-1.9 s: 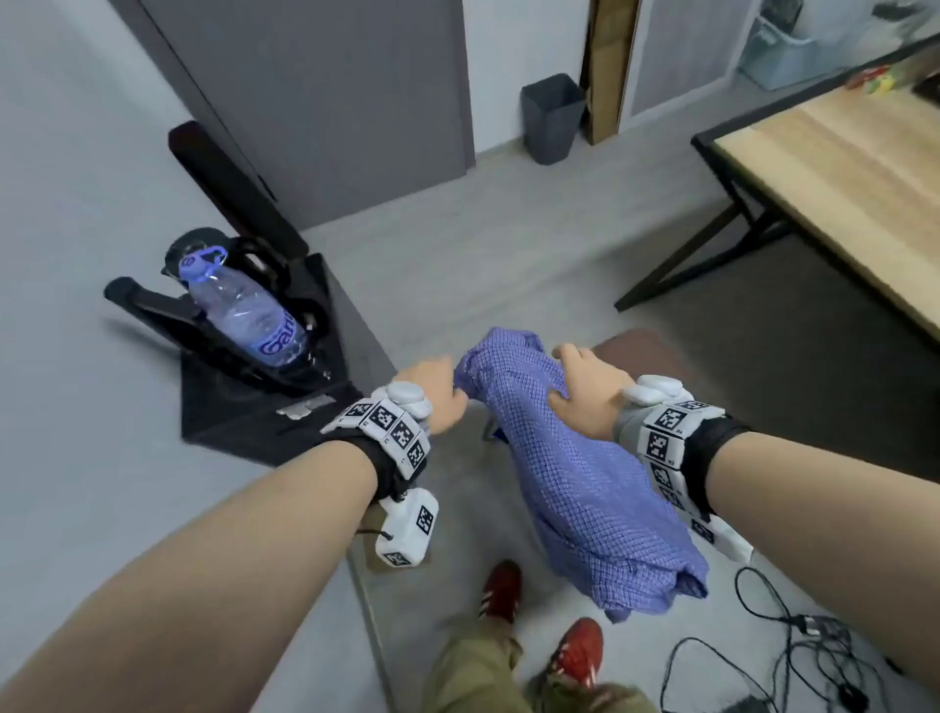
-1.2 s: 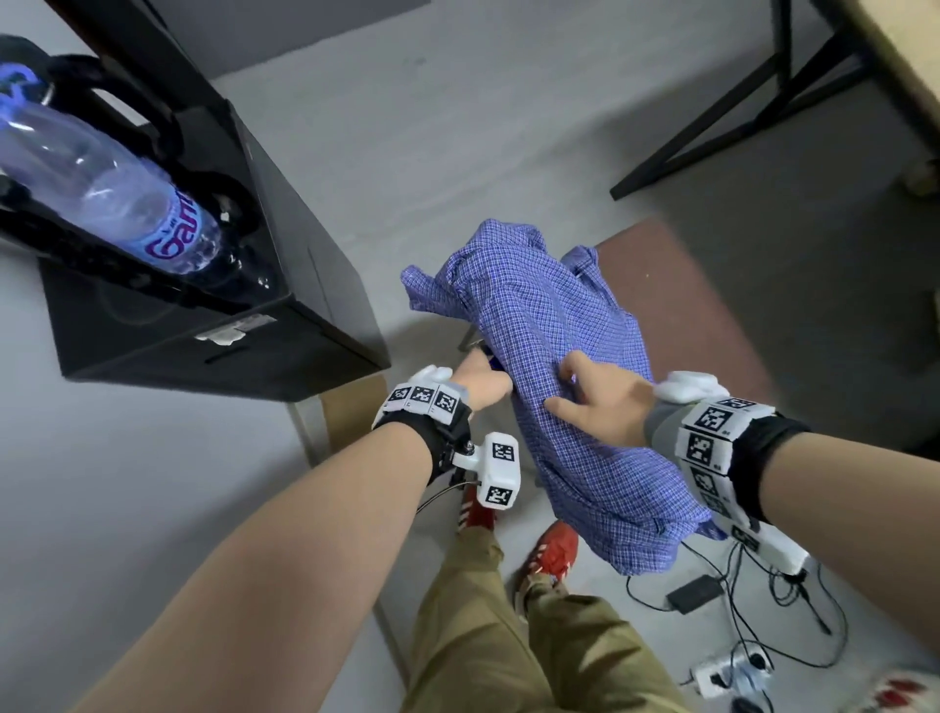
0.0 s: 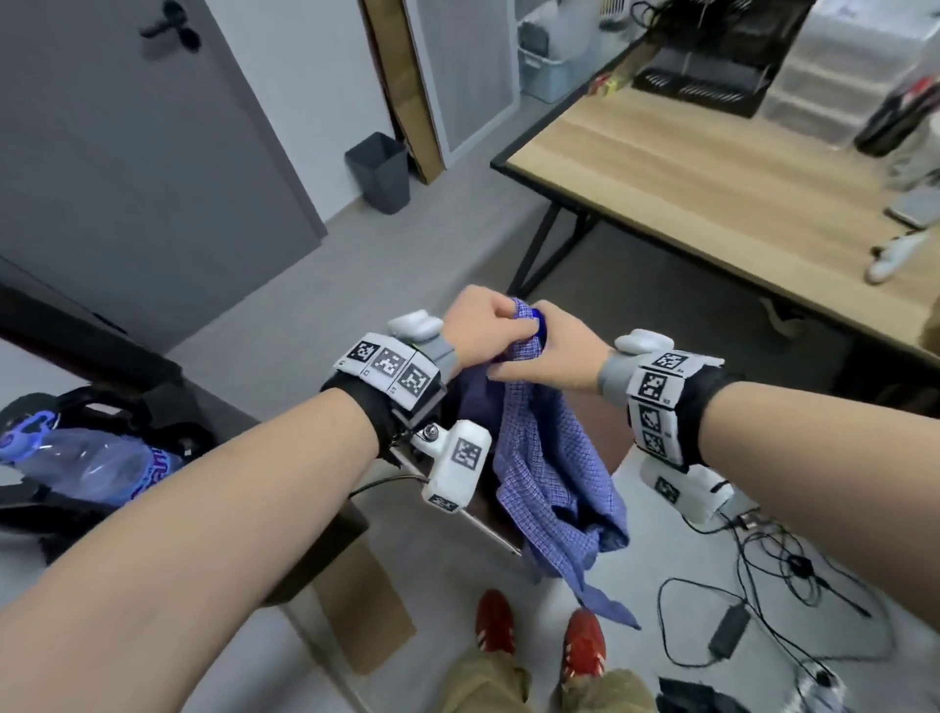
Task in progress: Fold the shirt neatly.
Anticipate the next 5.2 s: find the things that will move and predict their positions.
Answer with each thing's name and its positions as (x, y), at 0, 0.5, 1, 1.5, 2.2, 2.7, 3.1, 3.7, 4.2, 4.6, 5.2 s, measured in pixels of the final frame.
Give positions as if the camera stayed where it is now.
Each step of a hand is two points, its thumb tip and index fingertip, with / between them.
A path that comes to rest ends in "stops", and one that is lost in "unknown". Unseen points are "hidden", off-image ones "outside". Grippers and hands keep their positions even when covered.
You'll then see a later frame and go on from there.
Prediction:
blue checkered shirt: (540, 448) (600, 424) (580, 398) (600, 371) (594, 302) (604, 328) (644, 284) (656, 244) (683, 295) (650, 339) (658, 303)
left hand: (530, 328)/(516, 348) (580, 323)/(593, 279) (629, 253)/(600, 265) (528, 262)/(528, 262) (630, 170)/(641, 160) (613, 167)/(614, 188) (749, 132)/(736, 156) (642, 340)/(610, 248) (632, 307)/(627, 270) (670, 249)/(664, 215) (717, 244)/(696, 197)
right hand: (490, 373)/(518, 334) (640, 327)/(608, 331) (628, 369)/(622, 356) (735, 255)/(725, 270) (642, 171)/(646, 159) (668, 145)/(629, 181) (583, 301)/(600, 265) (678, 104)/(652, 127) (768, 137)/(756, 152) (747, 203)/(698, 234) (689, 315)/(701, 251)

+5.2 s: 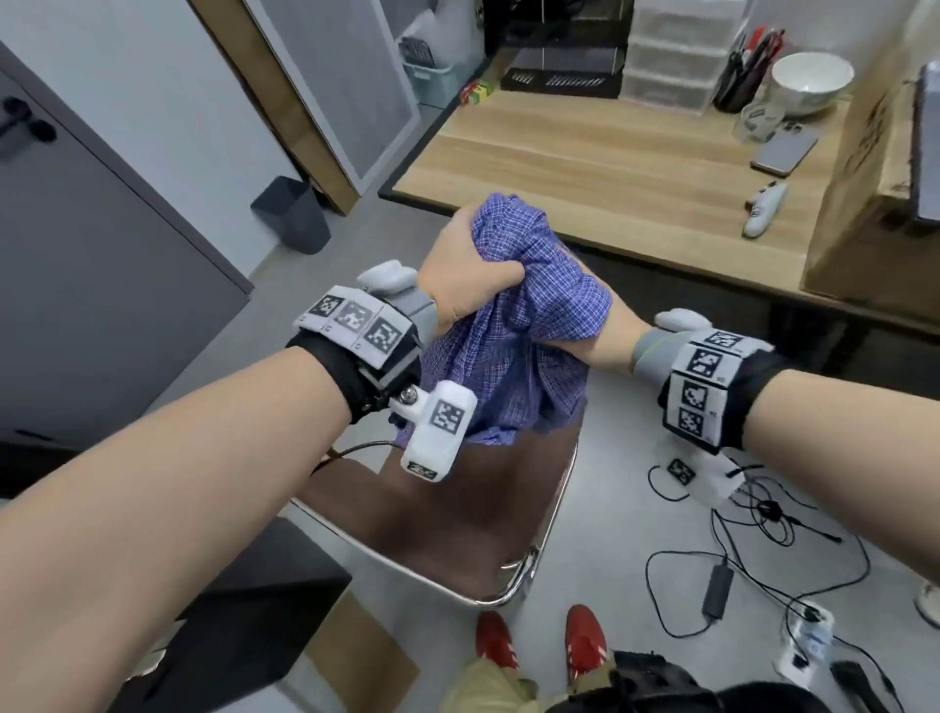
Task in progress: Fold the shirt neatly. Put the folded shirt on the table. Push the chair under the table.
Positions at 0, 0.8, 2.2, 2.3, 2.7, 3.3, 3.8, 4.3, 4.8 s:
blue checkered shirt: (517, 323) (524, 313) (616, 168) (616, 172) (606, 179) (618, 178) stops
brown chair with chrome frame: (455, 507) (455, 507) (455, 507) (455, 507) (455, 507) (455, 507) (455, 507) (418, 474) (450, 431)
left hand: (526, 271)/(507, 224) (514, 270)/(496, 227) (580, 176)/(567, 136) (579, 185)/(571, 148) (569, 207)/(565, 178) (508, 231)/(501, 230) (334, 405)/(328, 401) (296, 530)/(317, 488) (348, 477)/(359, 456)
right hand: (535, 336)/(537, 268) (519, 238)/(520, 222) (608, 208)/(610, 147) (613, 215)/(611, 149) (615, 209)/(608, 170) (556, 213)/(558, 187) (415, 398)/(425, 374) (368, 586)/(390, 523) (428, 529)/(448, 494)

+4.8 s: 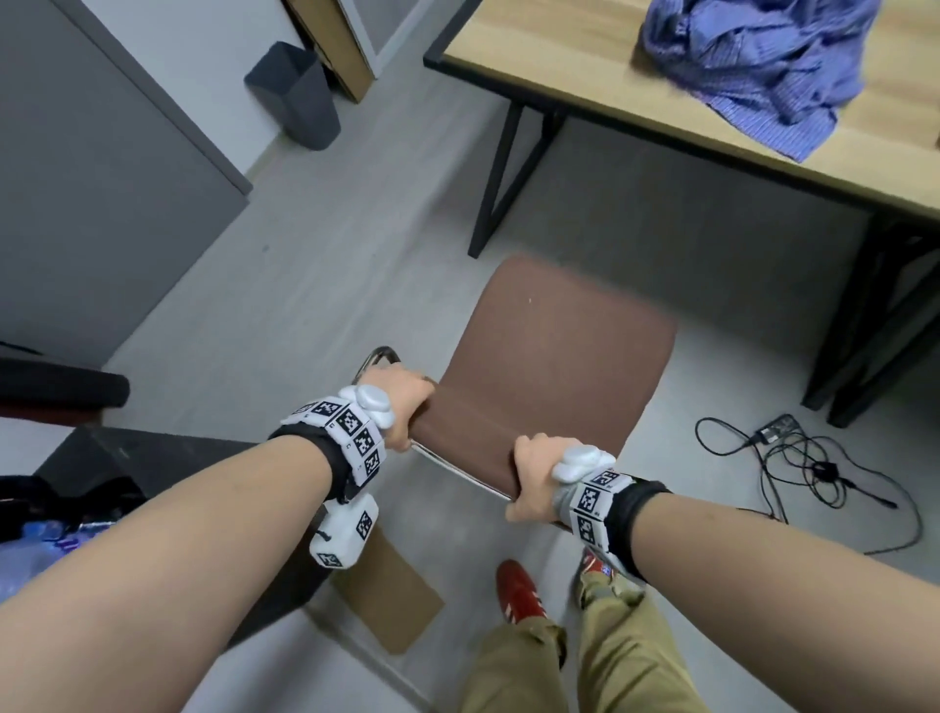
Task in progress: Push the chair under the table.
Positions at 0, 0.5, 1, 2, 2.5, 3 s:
brown chair with chrome frame: (536, 390) (583, 335) (576, 340) (646, 193) (660, 150) (664, 153)
left hand: (405, 442)/(416, 415) (448, 338)/(431, 327) (467, 320)/(455, 336) (565, 143)/(559, 181) (613, 82)/(581, 150) (623, 98)/(574, 143)
right hand: (511, 513)/(530, 467) (563, 420)/(580, 418) (644, 407)/(621, 417) (722, 227)/(676, 255) (779, 158)/(718, 194) (784, 155)/(728, 182)

